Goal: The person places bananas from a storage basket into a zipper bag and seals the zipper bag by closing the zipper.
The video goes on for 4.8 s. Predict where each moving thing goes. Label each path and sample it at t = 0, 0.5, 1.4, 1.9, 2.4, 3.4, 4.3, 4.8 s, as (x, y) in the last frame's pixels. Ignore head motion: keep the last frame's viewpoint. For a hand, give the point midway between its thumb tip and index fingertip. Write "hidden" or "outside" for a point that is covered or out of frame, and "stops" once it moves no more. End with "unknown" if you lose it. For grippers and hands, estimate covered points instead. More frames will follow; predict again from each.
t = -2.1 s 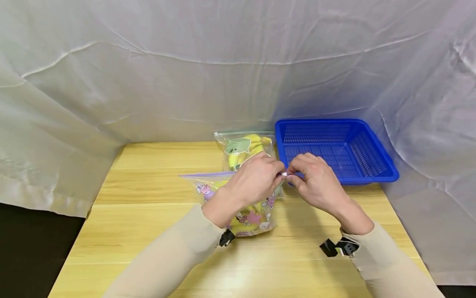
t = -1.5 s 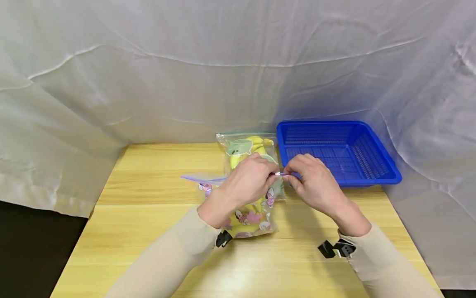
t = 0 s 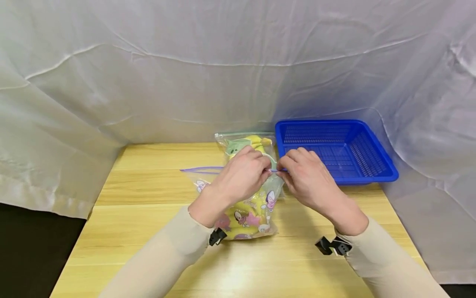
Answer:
left hand: (270, 172) (267, 175) (257, 172) (255, 173) (248, 173) (240, 174) (226, 172) (216, 172)
right hand: (281, 171) (284, 175) (287, 172) (288, 173) (291, 174) stops

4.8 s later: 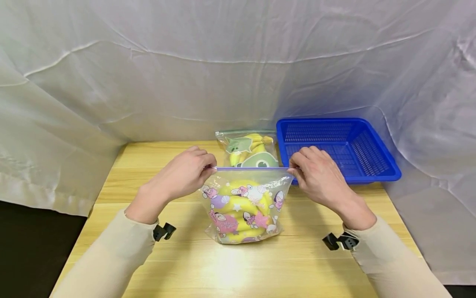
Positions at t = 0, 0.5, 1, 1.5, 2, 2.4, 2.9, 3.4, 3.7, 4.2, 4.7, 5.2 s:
pink cartoon-print zipper bag of bananas: (242, 206) (243, 206) (243, 206) (238, 201) (241, 198) (238, 193) (231, 199) (209, 206) (199, 205) (176, 185) (175, 184) hidden
left hand: (216, 171) (203, 170) (196, 170) (192, 162) (218, 164) (267, 198) (260, 204) (234, 208) (220, 204) (191, 182) (189, 183) unknown
right hand: (293, 170) (294, 170) (293, 170) (285, 160) (282, 153) (279, 163) (273, 171) (267, 175) (261, 175) (254, 179) (256, 184) unknown

